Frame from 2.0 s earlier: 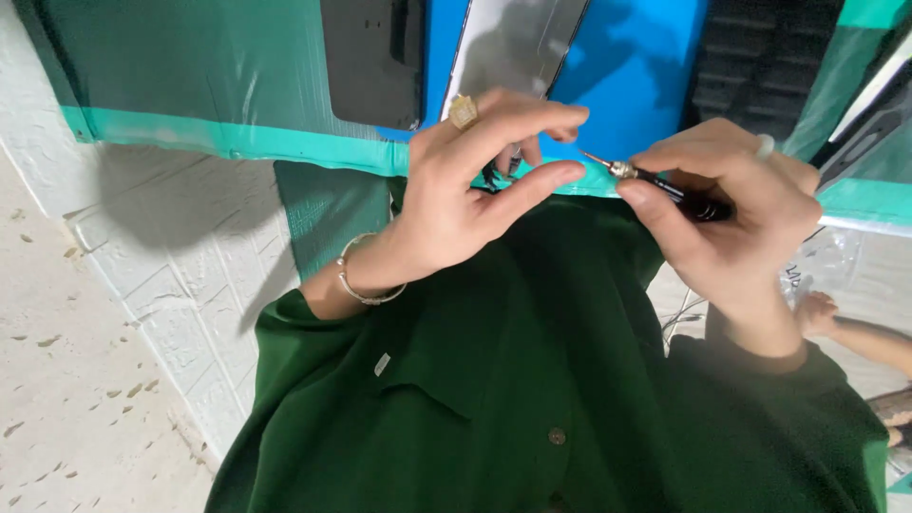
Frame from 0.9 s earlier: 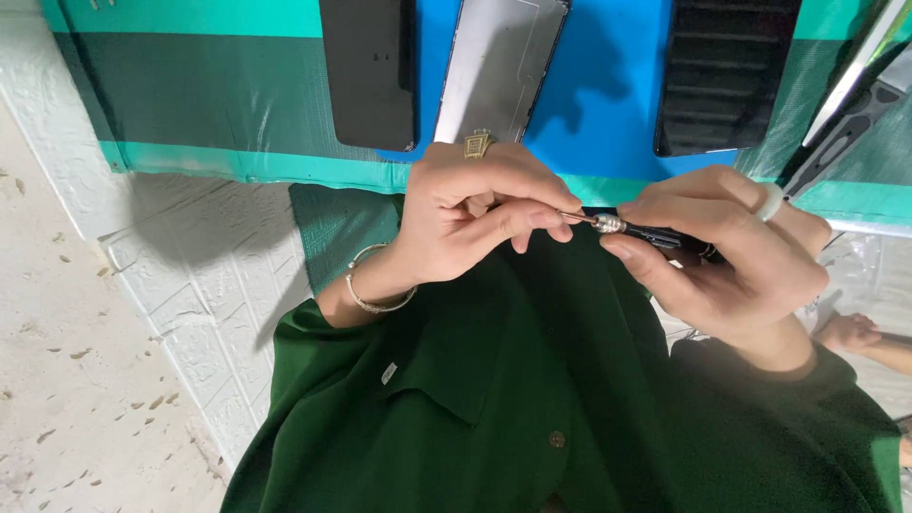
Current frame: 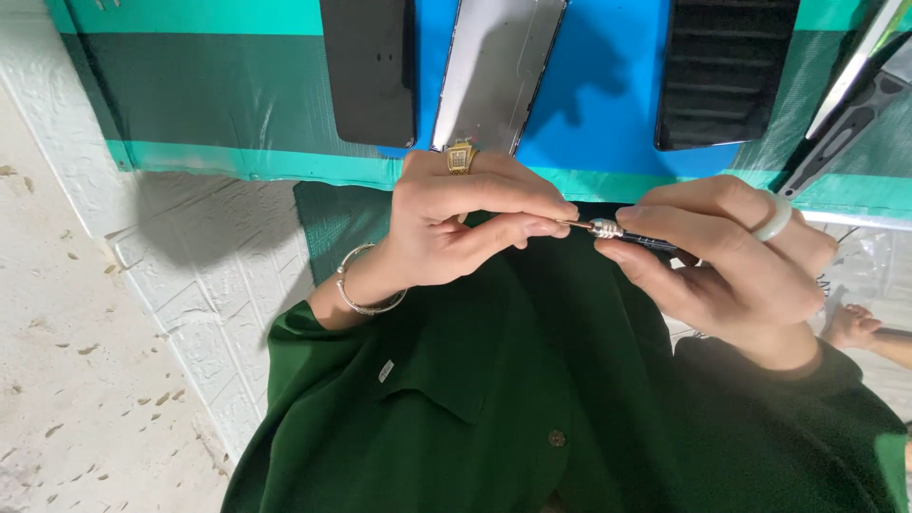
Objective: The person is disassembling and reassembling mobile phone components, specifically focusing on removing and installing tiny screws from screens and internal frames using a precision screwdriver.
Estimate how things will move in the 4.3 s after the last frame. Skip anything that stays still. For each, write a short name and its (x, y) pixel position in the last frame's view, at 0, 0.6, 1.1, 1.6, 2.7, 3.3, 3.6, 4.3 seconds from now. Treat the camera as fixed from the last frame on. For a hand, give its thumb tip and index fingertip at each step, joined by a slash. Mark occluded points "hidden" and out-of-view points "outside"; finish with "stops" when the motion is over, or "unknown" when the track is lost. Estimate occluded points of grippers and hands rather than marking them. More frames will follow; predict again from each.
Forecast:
black precision screwdriver: (641, 239) (645, 252) (647, 249) (643, 259) (648, 260) (657, 262) (661, 265) (661, 250)
left hand: (551, 226)/(566, 209) (552, 233)/(568, 216) (556, 221)/(569, 218) (558, 235)/(554, 229) (557, 239)/(566, 232) (565, 252)/(569, 240) (572, 260)/(569, 245) (569, 247)/(566, 210)
right hand: (598, 247)/(627, 218) (603, 260)/(630, 227) (604, 258)/(637, 223) (605, 266)/(629, 237) (611, 273)/(634, 242) (617, 287)/(633, 240) (626, 285)/(632, 240) (628, 259)/(634, 223)

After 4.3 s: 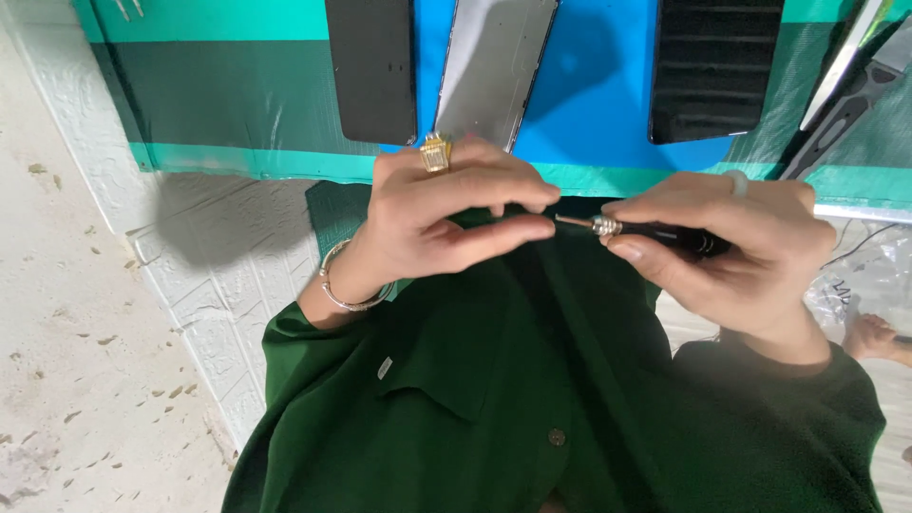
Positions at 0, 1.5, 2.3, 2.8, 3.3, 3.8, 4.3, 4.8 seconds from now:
black precision screwdriver: (644, 231) (645, 183) (613, 157) (616, 167) (616, 172) (619, 176) (621, 181) (700, 103)
phone screen assembly with silver backplate: (496, 64) (526, 107) (537, 105) (536, 113) (536, 119) (533, 123) (540, 132) (507, 69)
left hand: (552, 228)/(546, 189) (467, 171)/(481, 151) (483, 135)/(494, 148) (488, 141)/(496, 161) (495, 148)/(501, 162) (496, 149)/(502, 164) (491, 167)/(507, 172) (453, 103)/(456, 100)
right hand: (612, 241)/(618, 206) (615, 199)/(616, 147) (599, 162)/(581, 134) (601, 180)/(584, 140) (597, 187)/(585, 146) (606, 194)/(590, 145) (608, 198)/(594, 149) (673, 103)/(677, 64)

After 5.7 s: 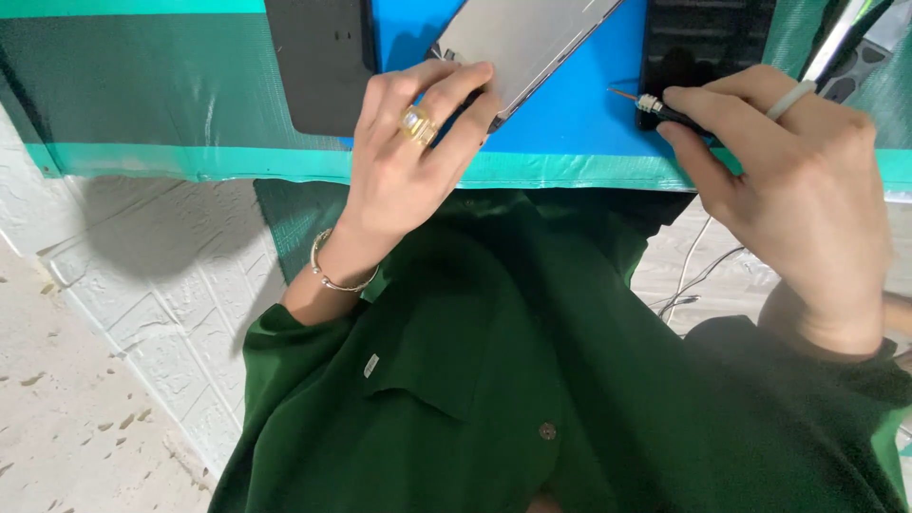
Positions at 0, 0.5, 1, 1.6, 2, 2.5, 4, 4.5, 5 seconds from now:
black precision screwdriver: (684, 121) (691, 164) (683, 183) (677, 216) (680, 215) (676, 214) (678, 198) (680, 205) (685, 217)
phone screen assembly with silver backplate: (524, 36) (531, 18) stops
left hand: (489, 89)/(493, 93) (567, 159)/(546, 109) (573, 160)/(571, 142) (571, 198)/(578, 178) (578, 188)/(581, 167) (577, 186)/(580, 175) (592, 190)/(595, 166) (587, 188)/(590, 179) (588, 200)/(589, 184)
right hand: (671, 131)/(678, 85) (662, 167)/(675, 129) (650, 188)/(663, 148) (670, 238)/(668, 180) (683, 249)/(671, 193) (661, 230)/(667, 182) (656, 206)/(669, 178) (656, 212)/(668, 184) (673, 230)/(674, 199)

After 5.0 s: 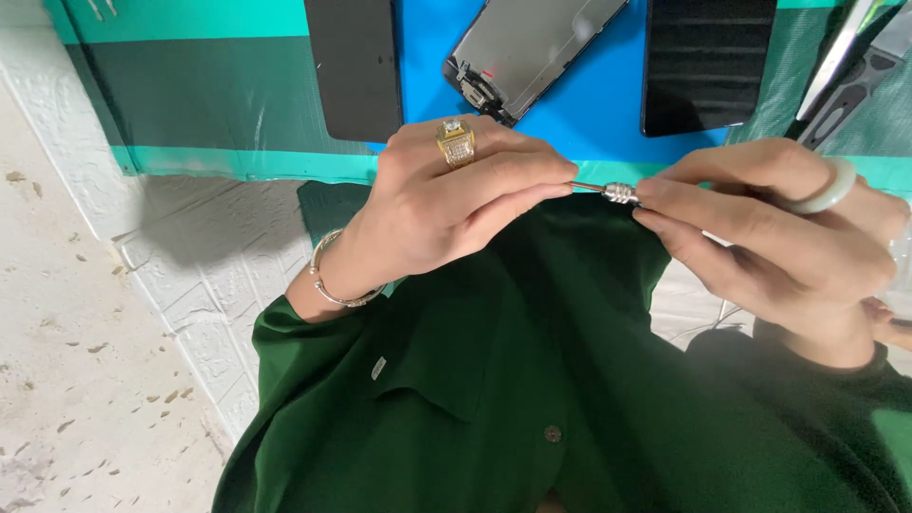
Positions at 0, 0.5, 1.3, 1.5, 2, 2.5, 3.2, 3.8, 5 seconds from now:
black precision screwdriver: (657, 205) (661, 216) (671, 233) (674, 234) (682, 229) (681, 230) (679, 229) (687, 220) (593, 201)
phone screen assembly with silver backplate: (534, 40) (534, 40) (534, 40) (534, 40) (534, 40) (534, 40) (534, 40) (537, 37) (506, 93)
left hand: (564, 187)/(562, 171) (566, 205)/(572, 187) (575, 208)/(568, 203) (576, 206)/(570, 211) (576, 195)/(570, 206) (582, 200)/(572, 211) (595, 214)/(585, 201) (505, 159)/(516, 101) (445, 149)/(446, 152)
right hand: (655, 222)/(652, 191) (654, 224)/(646, 189) (664, 233)/(660, 200) (661, 237)/(660, 204) (637, 245)/(659, 202) (638, 248)/(659, 203) (641, 247)/(661, 203) (650, 232)/(666, 195) (568, 218)/(578, 172)

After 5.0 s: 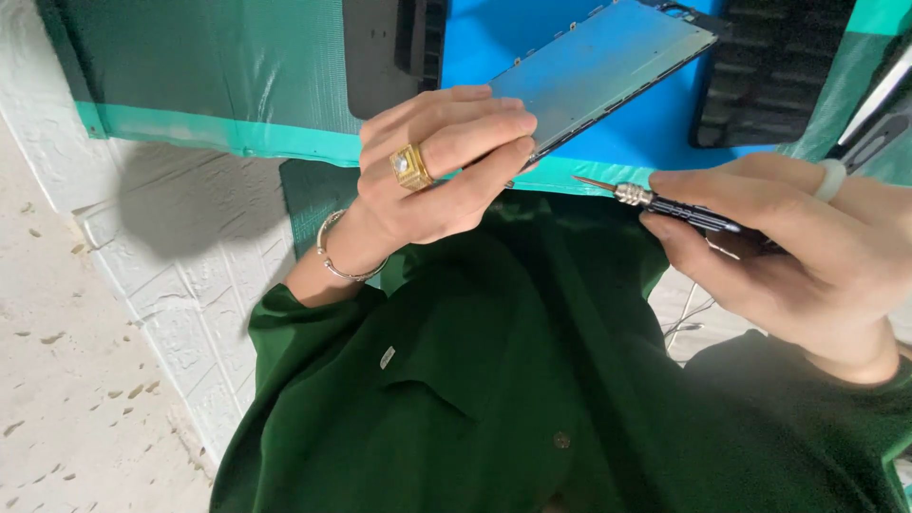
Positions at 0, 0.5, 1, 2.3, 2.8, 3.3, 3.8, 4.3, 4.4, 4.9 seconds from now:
black precision screwdriver: (684, 212) (665, 200) (667, 200) (677, 214) (689, 225) (693, 224) (700, 218) (706, 209) (710, 217) (712, 216)
phone screen assembly with silver backplate: (587, 83) (606, 68) (609, 71) (621, 75) (637, 76) (634, 75) (630, 77) (632, 80) (634, 83) (648, 80)
left hand: (530, 141)/(531, 145) (546, 132)/(552, 147) (559, 137)/(557, 149) (567, 135)/(578, 154) (589, 136)/(596, 157) (583, 137)/(598, 158) (585, 145)/(597, 160) (590, 151)/(604, 161) (591, 155)/(603, 165) (598, 151)/(609, 167)
right hand: (649, 228)/(673, 179) (649, 236)/(656, 168) (655, 231)/(656, 165) (670, 249)/(678, 167) (677, 253)/(684, 175) (675, 257)/(685, 181) (670, 250)/(689, 168) (664, 235)/(707, 182) (663, 236)/(708, 175) (668, 236)/(712, 198)

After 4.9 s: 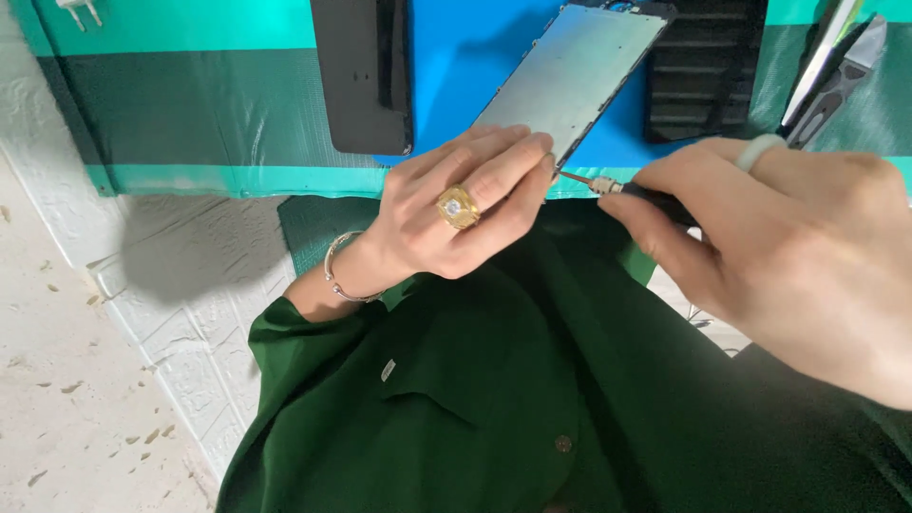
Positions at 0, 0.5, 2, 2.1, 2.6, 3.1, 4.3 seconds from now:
black precision screwdriver: (650, 200) (645, 205) (643, 204) (641, 203) (642, 205) (642, 205) (720, 146)
phone screen assembly with silver backplate: (563, 86) (562, 83) (561, 80) (560, 81) (558, 87) (563, 87) (570, 64)
right hand: (614, 222)/(648, 183) (602, 228)/(639, 175) (635, 243)/(630, 174) (628, 238)/(630, 174) (626, 236)/(631, 178) (628, 227)/(629, 178) (656, 142)/(653, 120)

